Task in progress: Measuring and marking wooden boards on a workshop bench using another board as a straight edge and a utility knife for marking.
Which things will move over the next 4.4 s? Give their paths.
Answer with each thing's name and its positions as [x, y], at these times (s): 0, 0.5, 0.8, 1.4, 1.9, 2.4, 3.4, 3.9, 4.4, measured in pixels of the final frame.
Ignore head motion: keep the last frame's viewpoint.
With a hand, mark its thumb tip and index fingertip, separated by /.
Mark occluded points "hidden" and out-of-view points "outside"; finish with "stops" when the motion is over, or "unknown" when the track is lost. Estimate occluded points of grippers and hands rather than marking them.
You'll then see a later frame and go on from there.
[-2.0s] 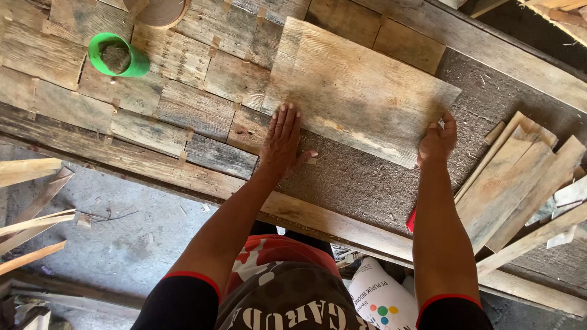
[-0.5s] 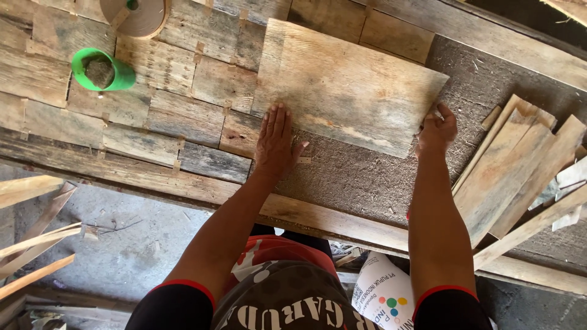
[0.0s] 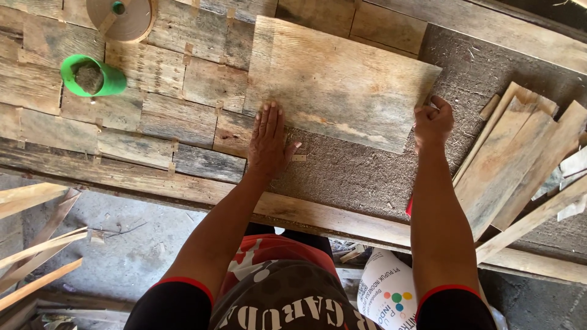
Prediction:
red utility knife: [410, 205] [410, 205] [410, 205] [393, 150] [271, 79] [267, 77] [265, 80] [271, 80] [290, 76]
left hand: [300, 140]/[279, 108] [297, 137]/[279, 108] [293, 132]/[280, 109] [286, 117]/[275, 106] [285, 116]/[264, 86] [286, 116]/[260, 85] [281, 108]/[263, 84] [278, 109]/[245, 86] [290, 108]/[290, 105]
right hand: [416, 108]/[431, 98] [430, 116]/[441, 102] [439, 182]/[441, 179] [393, 154]/[389, 143] [288, 87]/[277, 77] [286, 87]/[273, 74] [282, 93]/[276, 74] [292, 90]/[280, 76] [310, 91]/[297, 68]

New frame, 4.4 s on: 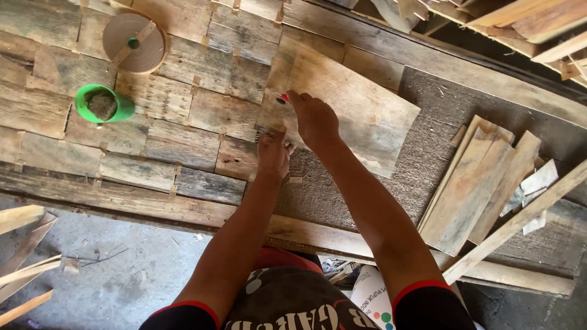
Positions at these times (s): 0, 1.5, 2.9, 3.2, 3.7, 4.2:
wide wood veneer sheet: [336, 106] [372, 161] [369, 165] [373, 169] [365, 168] [359, 157]
red utility knife: [286, 99] [397, 108] [409, 137] stops
long narrow wooden strip: [529, 214] [529, 214] [529, 214] [520, 231] [546, 246] [440, 126]
left hand: [284, 128]/[284, 126] [357, 157]/[358, 132] [353, 164]/[353, 137] [352, 166]/[357, 142] [325, 173]/[324, 166] [317, 160]/[318, 154]
right hand: [302, 113]/[291, 93] [377, 129]/[385, 104] [463, 210]/[477, 211] [462, 258]/[478, 267] [467, 271]/[495, 281] [373, 240]/[407, 231]

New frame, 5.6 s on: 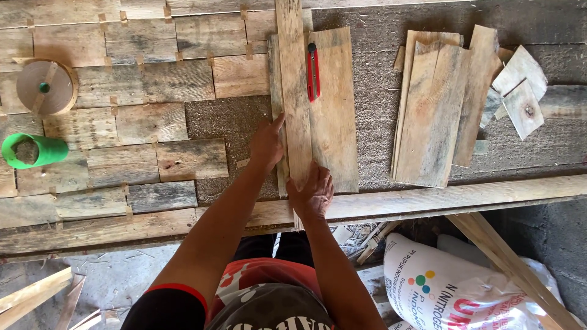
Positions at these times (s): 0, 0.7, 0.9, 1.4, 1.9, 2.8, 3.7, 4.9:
red utility knife: [313, 72] [313, 72] [313, 72] [313, 72] [313, 72] [313, 72] [313, 72] [302, 48]
left hand: [273, 141]/[283, 113] [278, 138]/[281, 109] [277, 141]/[281, 109] [277, 127]/[281, 112] [279, 126]/[284, 107] [277, 133]/[285, 109] [291, 147]/[287, 99] [290, 142]/[292, 87]
right hand: [289, 182]/[314, 160] [288, 181]/[315, 159] [288, 180]/[314, 159] [287, 180]/[315, 159] [286, 180]/[316, 159] [287, 182]/[315, 160] [301, 167]/[313, 157] [308, 78]/[315, 47]

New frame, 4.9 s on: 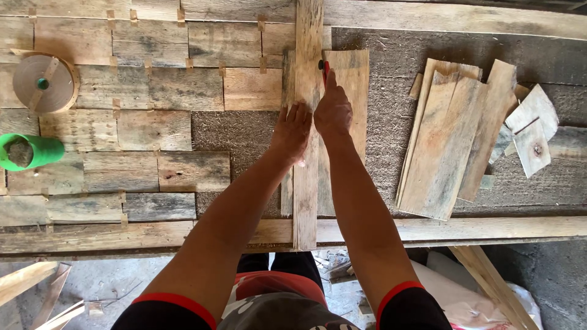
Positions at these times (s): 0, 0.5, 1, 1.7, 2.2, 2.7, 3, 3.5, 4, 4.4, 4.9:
red utility knife: [327, 75] [324, 78] [324, 92] [323, 124] [322, 149] [322, 172] [322, 182] [321, 207] [322, 223] [321, 229] [321, 233]
left hand: [300, 161]/[307, 107] [303, 131]/[308, 103] [300, 157]/[309, 105] [299, 161]/[310, 109] [298, 153]/[308, 109] [304, 149]/[323, 114] [303, 151]/[324, 116] [299, 161]/[323, 114] stops
right hand: [324, 99]/[335, 69] [322, 106]/[334, 73] [323, 124]/[332, 93] [320, 159]/[332, 127] [322, 183]/[330, 152] [322, 203]/[330, 175] [321, 213]/[330, 185] [320, 238]/[330, 211] [318, 253]/[330, 226] [318, 258]/[328, 235] [318, 265]/[328, 239]

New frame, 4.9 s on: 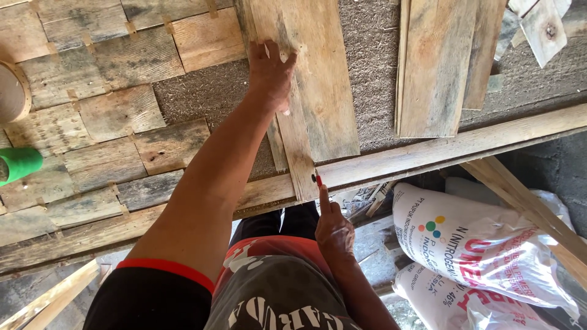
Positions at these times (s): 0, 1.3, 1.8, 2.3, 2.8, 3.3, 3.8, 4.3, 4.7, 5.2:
red utility knife: [319, 182] [300, 29] outside outside [288, 19] [295, 56] [301, 81] [305, 107] [307, 117] [311, 145]
left hand: [283, 114]/[292, 50] [286, 80]/[279, 46] [282, 92]/[276, 42] [281, 94]/[276, 44] [283, 100]/[278, 43] [280, 108]/[277, 45] [282, 110]/[278, 45] [282, 111]/[286, 47] [281, 104]/[294, 53] [283, 113]/[292, 54]
right hand: [322, 215]/[327, 186] [309, 61]/[313, 22] [288, 36]/outside [287, 45]/outside [298, 64]/[298, 18] [303, 98]/[303, 55] [312, 122]/[310, 79] [314, 145]/[314, 107] [317, 154]/[314, 117] [320, 181]/[320, 145]

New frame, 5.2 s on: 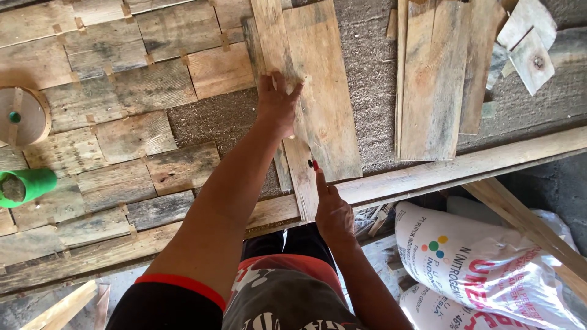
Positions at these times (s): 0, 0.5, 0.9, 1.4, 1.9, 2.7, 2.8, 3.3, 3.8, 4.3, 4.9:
red utility knife: [316, 168] [321, 191] [323, 203] [336, 182] [312, 111] [313, 123] [311, 124] [313, 142] [321, 186] [329, 196] [299, 35]
left hand: [289, 138]/[298, 83] [290, 136]/[297, 81] [287, 136]/[299, 80] [291, 135]/[292, 74] [290, 135]/[287, 76] [291, 136]/[302, 74] [290, 134]/[301, 80] [292, 133]/[302, 78] [290, 138]/[299, 80] [291, 137]/[292, 73] [291, 99]/[286, 71]
right hand: [325, 202]/[324, 168] [327, 227]/[329, 191] [331, 238]/[330, 204] [343, 207]/[343, 176] [322, 144]/[322, 108] [323, 159]/[321, 123] [321, 159]/[319, 124] [323, 179]/[322, 142] [330, 224]/[328, 186] [347, 215]/[337, 192] [305, 63]/[309, 28]

